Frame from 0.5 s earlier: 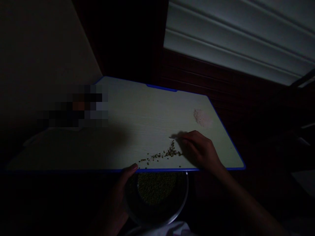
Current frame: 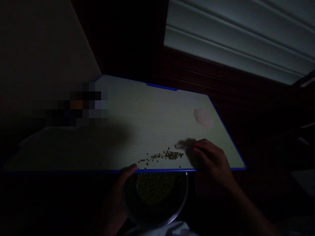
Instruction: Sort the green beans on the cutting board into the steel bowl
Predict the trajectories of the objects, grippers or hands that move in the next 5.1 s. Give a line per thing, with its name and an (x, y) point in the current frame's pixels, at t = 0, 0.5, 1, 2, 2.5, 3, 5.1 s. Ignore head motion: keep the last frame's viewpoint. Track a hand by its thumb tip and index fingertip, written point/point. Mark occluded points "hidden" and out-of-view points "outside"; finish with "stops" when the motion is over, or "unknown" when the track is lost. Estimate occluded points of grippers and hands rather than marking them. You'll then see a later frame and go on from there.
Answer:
steel bowl: (156, 197) (155, 197) (155, 197) (154, 197) (138, 197) (131, 197) hidden
small clear plastic spoon: (181, 146) (188, 151) (183, 159) (180, 162) (155, 160) (151, 162) (149, 160)
small pile of green beans: (167, 156) (167, 156) (167, 155) (166, 156) (150, 159) (144, 162) (143, 162)
right hand: (195, 151)/(189, 148) (199, 155)/(195, 151) (193, 161)/(188, 154) (192, 165)/(187, 160) (168, 164)/(164, 156) (161, 162)/(156, 156) (161, 159)/(155, 156)

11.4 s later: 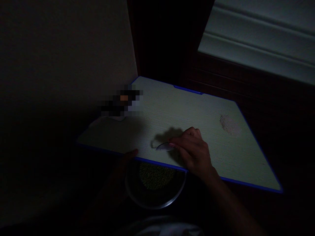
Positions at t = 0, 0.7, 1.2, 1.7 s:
small clear plastic spoon: (164, 146) (201, 157) (187, 158) (205, 153)
right hand: (175, 146)/(168, 144) (213, 160)/(210, 157) (198, 161)/(194, 159) (220, 156)/(217, 154)

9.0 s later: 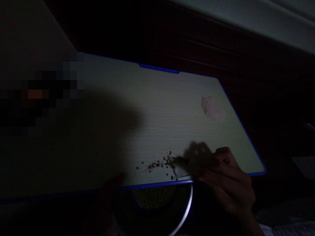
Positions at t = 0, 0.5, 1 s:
right hand: (206, 177)/(196, 177) (204, 179)/(194, 178) (196, 178)/(190, 181)

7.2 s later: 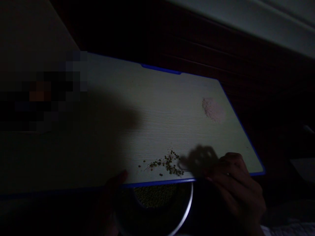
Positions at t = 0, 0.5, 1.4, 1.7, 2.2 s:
small clear plastic spoon: (188, 170) (187, 178) (186, 173) (186, 167) (184, 178)

